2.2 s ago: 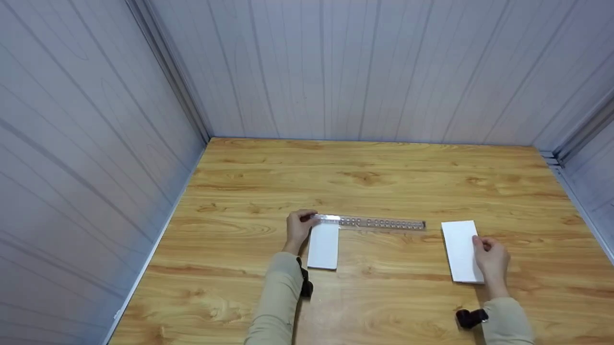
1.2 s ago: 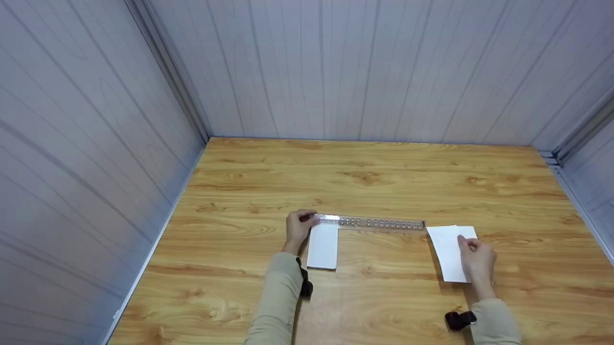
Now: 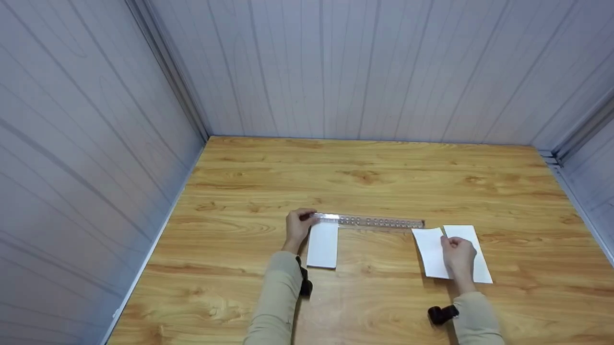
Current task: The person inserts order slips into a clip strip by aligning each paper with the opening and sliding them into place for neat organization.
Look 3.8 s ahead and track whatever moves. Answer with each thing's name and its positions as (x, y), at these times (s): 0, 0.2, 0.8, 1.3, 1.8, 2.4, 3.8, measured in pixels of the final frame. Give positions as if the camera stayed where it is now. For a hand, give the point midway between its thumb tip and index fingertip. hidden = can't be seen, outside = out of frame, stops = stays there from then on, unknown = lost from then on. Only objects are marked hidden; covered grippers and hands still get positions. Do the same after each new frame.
white paper order slip: (433, 253) (429, 252) (424, 250) (420, 249) (417, 248) (411, 246) (402, 244)
right hand: (440, 238) (438, 237) (432, 236) (428, 235) (425, 235) (419, 235) (409, 231)

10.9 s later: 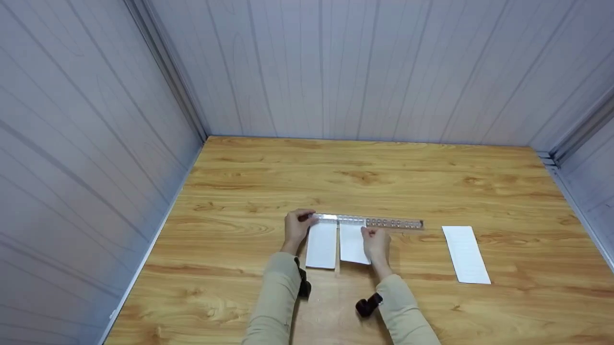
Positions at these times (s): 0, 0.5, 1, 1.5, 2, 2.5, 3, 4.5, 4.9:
right hand: (360, 228) (358, 229) (357, 230) (358, 230) (364, 233) (378, 233) (401, 238) (461, 238) (464, 241)

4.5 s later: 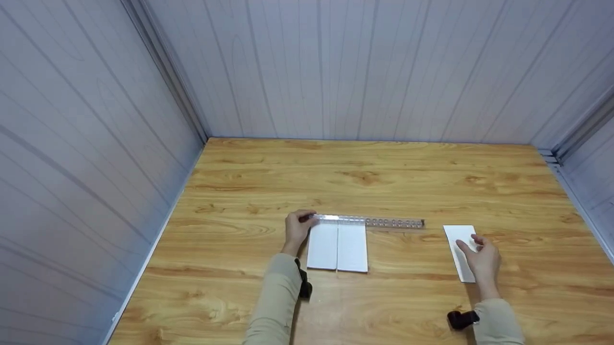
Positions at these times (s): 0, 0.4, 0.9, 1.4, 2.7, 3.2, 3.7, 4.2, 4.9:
white paper order slip: (465, 253) (466, 253) (466, 253) (466, 253) (468, 252) (464, 252) (460, 252) (451, 252) (442, 250)
right hand: (463, 238) (465, 240) (464, 242) (465, 244) (470, 244) (471, 242) (469, 239) (462, 237) (449, 235)

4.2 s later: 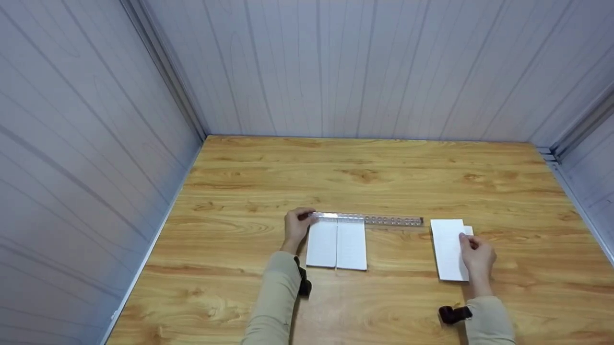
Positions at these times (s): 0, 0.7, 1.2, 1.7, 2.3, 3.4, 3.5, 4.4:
white paper order slip: (450, 249) (440, 248) (434, 251) (431, 252) (426, 250) (416, 245) (416, 244) (410, 243)
right hand: (461, 235) (447, 233) (441, 235) (437, 236) (432, 236) (422, 232) stops

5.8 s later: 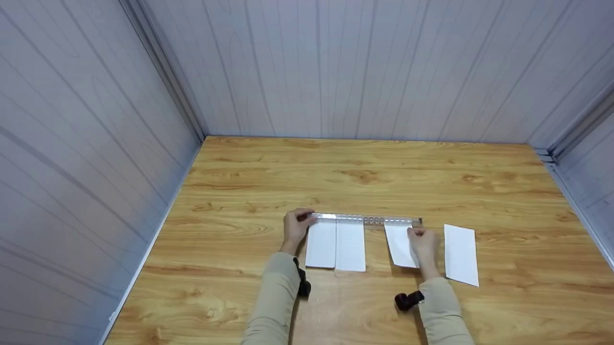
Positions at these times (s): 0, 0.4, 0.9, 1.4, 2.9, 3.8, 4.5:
white paper order slip: (401, 243) (399, 243) (396, 243) (393, 243) (384, 243) stops
right hand: (407, 230) (405, 229) (403, 231) (399, 231) (389, 230) stops

